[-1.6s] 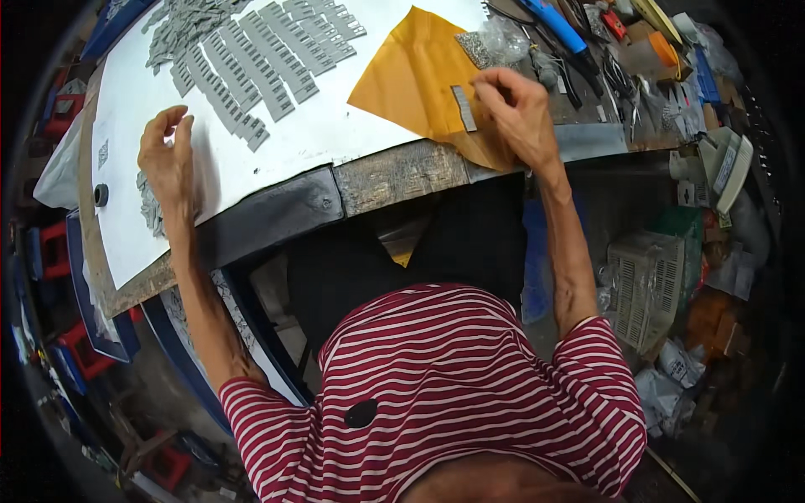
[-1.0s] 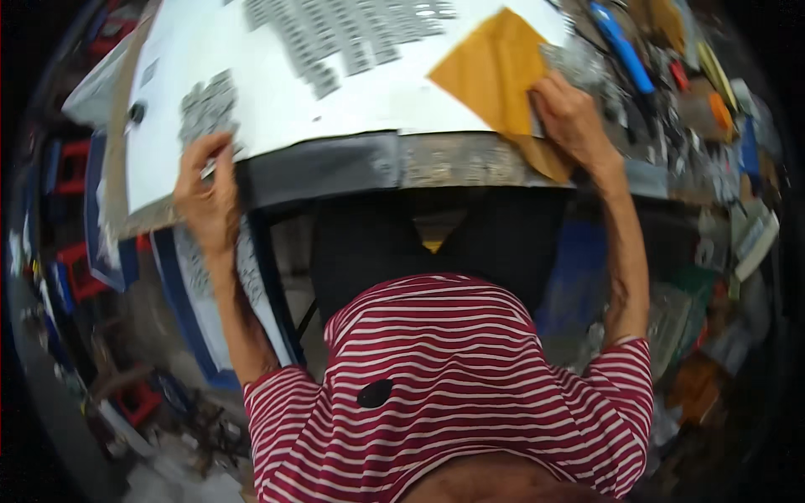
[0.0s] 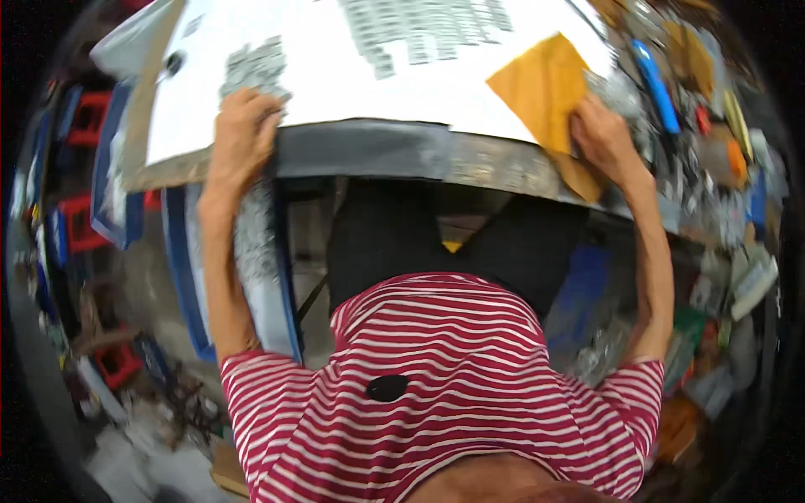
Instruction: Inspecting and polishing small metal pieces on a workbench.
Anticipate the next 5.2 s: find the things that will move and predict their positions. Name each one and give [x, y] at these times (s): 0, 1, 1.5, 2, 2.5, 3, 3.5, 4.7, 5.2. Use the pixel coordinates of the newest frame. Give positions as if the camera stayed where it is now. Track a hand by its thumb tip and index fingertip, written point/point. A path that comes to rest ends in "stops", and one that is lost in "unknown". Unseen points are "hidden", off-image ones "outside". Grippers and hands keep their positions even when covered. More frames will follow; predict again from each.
small gray rectangular piece: [283, 98] [344, 93] [453, 122] [461, 116] [464, 110] [482, 131] [479, 144] [483, 145] [485, 151]
tiny metal clip: hidden [584, 110] [551, 119] [486, 127] [497, 125] [494, 137] [487, 145] [489, 146] [488, 152]
left hand: [271, 117]/[271, 110] [333, 93]/[342, 88] [448, 108]/[465, 105] [455, 111]/[474, 101] [468, 110]/[474, 90] [474, 119]/[475, 115] [476, 129]/[477, 132] [481, 131]/[481, 134] [486, 140]/[484, 141]
right hand: [578, 119]/[580, 114] [591, 108]/[584, 111] [564, 117]/[555, 118] [496, 123]/[491, 121] [505, 123]/[499, 121] [505, 138]/[500, 135] [496, 147]/[494, 140] [496, 147]/[491, 141] [496, 151]/[491, 147]

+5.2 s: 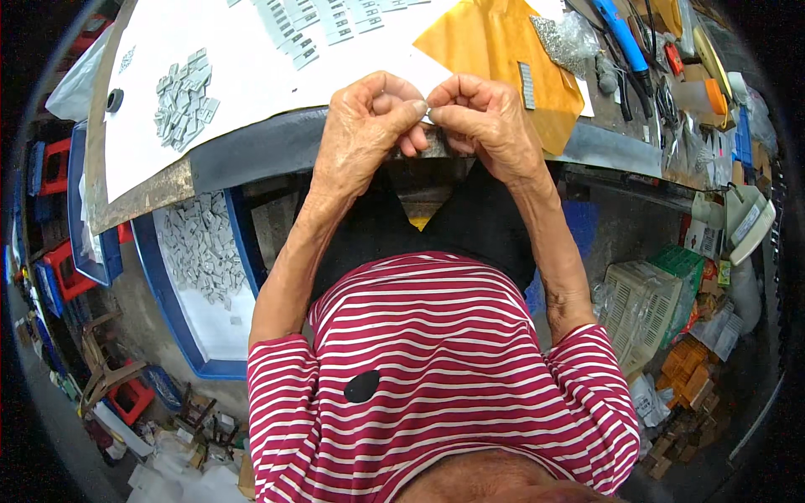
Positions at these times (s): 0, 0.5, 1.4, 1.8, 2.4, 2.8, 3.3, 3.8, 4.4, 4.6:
small gray rectangular piece: [426, 117] [424, 112] [423, 110] [424, 110] [419, 110] [396, 107] [319, 74] [248, 28] [243, 9] [241, 10]
tiny metal clip: [429, 117] [430, 112] [429, 110] [430, 110] [426, 111] [404, 106] hidden hidden hidden hidden
left hand: [423, 104]/[422, 106] [421, 112]/[425, 102] [418, 109]/[425, 102] [419, 107]/[426, 102] [411, 113]/[416, 102] [387, 114]/[386, 99] [324, 78]/[318, 67] [249, 37]/[242, 34] [239, 17]/[232, 13] [237, 16]/[230, 13]
right hand: [437, 114]/[432, 111] [441, 108]/[437, 108] [439, 102]/[432, 104] [441, 104]/[433, 103] [435, 102]/[428, 104] [412, 97]/[406, 99] [410, 79]/[397, 85] [410, 98]/[402, 96] stops

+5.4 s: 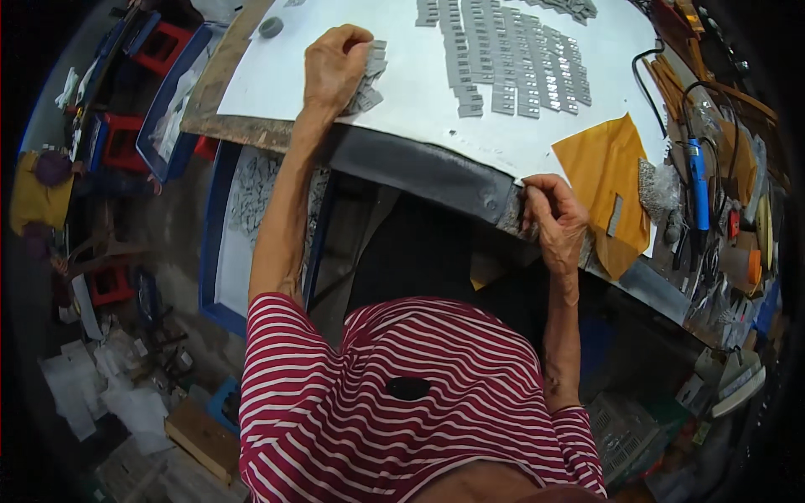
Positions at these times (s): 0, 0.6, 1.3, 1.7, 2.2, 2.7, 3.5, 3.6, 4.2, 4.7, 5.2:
small gray rectangular piece: hidden hidden [441, 128] [479, 163] [511, 176] [542, 185] [535, 186] [532, 187] [532, 197] [534, 188] [522, 180]
tiny metal clip: hidden hidden hidden hidden hidden [604, 194] [544, 186] [540, 187] [534, 198] [536, 188] [524, 181]
left hand: [363, 47]/[364, 41] [367, 103]/[367, 95] [428, 117]/[427, 104] [465, 153]/[465, 139] [497, 168]/[499, 161] [531, 175]/[534, 174] [525, 182]/[529, 174] [526, 187]/[530, 176] [527, 194]/[533, 191] [526, 192]/[532, 182] [510, 185]/[513, 169]
right hand: [529, 189]/[524, 184] [530, 191]/[523, 186] [627, 201]/[626, 194] [620, 198]/[623, 196] [625, 198]/[627, 195] [610, 198]/[604, 198] [553, 188]/[549, 184] [548, 190]/[545, 184] [541, 198]/[539, 191] [543, 187]/[544, 186] [534, 177]/[529, 177]

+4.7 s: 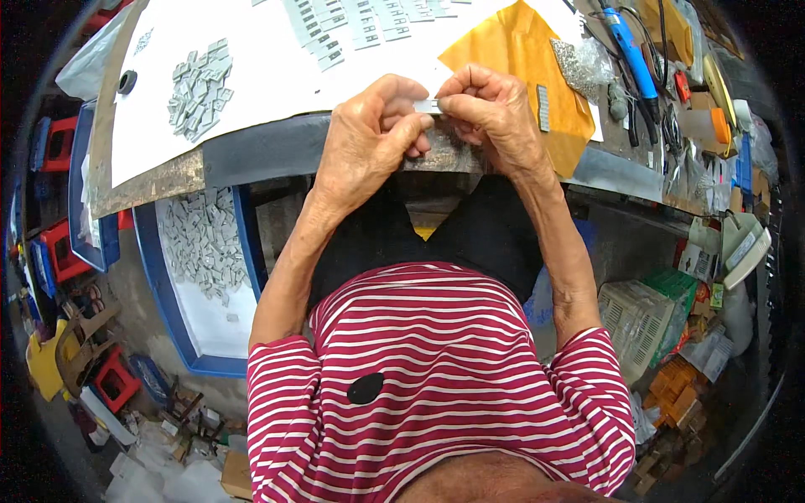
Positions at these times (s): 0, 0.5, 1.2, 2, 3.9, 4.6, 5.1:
small gray rectangular piece: [428, 107] [411, 105] [395, 102] [263, 11] stops
small gray rectangular piece: hidden hidden hidden hidden hidden [223, 42] [262, 66]
tiny metal clip: [434, 107] [418, 105] [404, 100] [274, 9] hidden hidden hidden
left hand: [424, 116]/[427, 102] [403, 115]/[402, 97] [386, 108]/[386, 91] [266, 16]/[261, 11] [222, 70]/[221, 60] [225, 55]/[220, 37] [254, 60]/[253, 45]
right hand: [443, 103]/[444, 101] [428, 96]/[423, 98] [414, 93]/[408, 94] [419, 89]/[409, 87] [415, 92]/[406, 89] [550, 87]/[548, 79] [545, 87]/[546, 82]

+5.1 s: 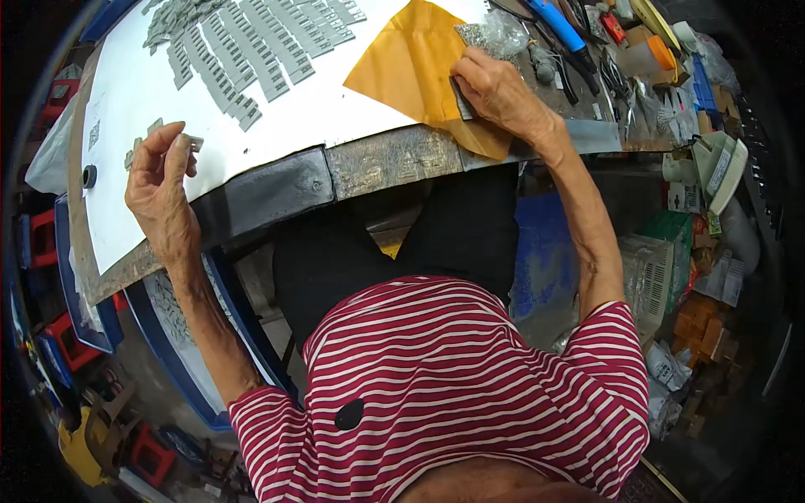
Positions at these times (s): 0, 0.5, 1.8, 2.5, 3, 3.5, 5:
small gray rectangular piece: [191, 143] [220, 145] [320, 137] [327, 137] [330, 132] [342, 134] [354, 142]
tiny metal clip: hidden hidden [424, 69] [428, 68] [416, 74] [350, 126] [361, 140]
left hand: [183, 140]/[179, 126] [203, 147]/[206, 136] [310, 139]/[315, 128] [318, 141]/[322, 128] [323, 135]/[328, 122] [333, 140]/[334, 121] unknown
right hand: [462, 76]/[461, 71] [465, 72]/[465, 68] [437, 71]/[433, 71] [439, 67]/[441, 62] [422, 74]/[419, 73] [360, 125]/[352, 117] [368, 138]/[363, 126]

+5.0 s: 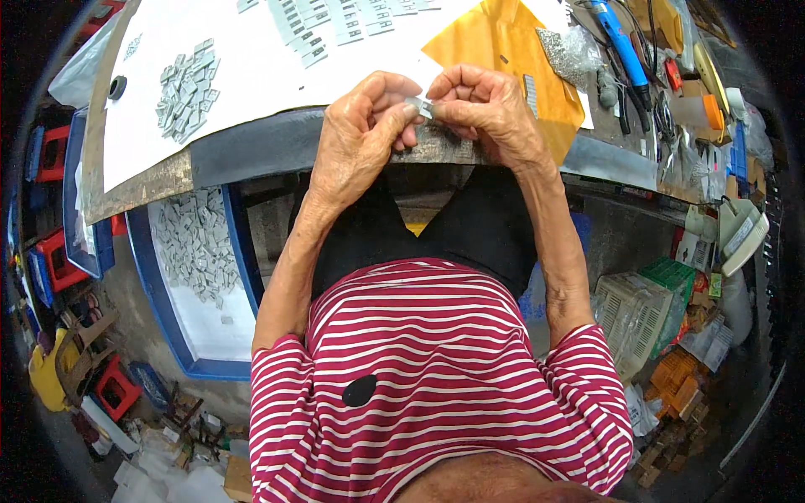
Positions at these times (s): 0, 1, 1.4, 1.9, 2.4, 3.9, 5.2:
small gray rectangular piece: [420, 108] [420, 105] [417, 99] [395, 87] [339, 63] [259, 8] [262, 9]
tiny metal clip: [428, 108] [424, 104] [422, 98] [405, 86] hidden hidden hidden
right hand: [437, 108]/[433, 96] [433, 104]/[429, 102] [429, 97]/[426, 96] [419, 76]/[403, 77] [389, 59]/[375, 59] [524, 53]/[521, 52] [472, 80]/[465, 81]

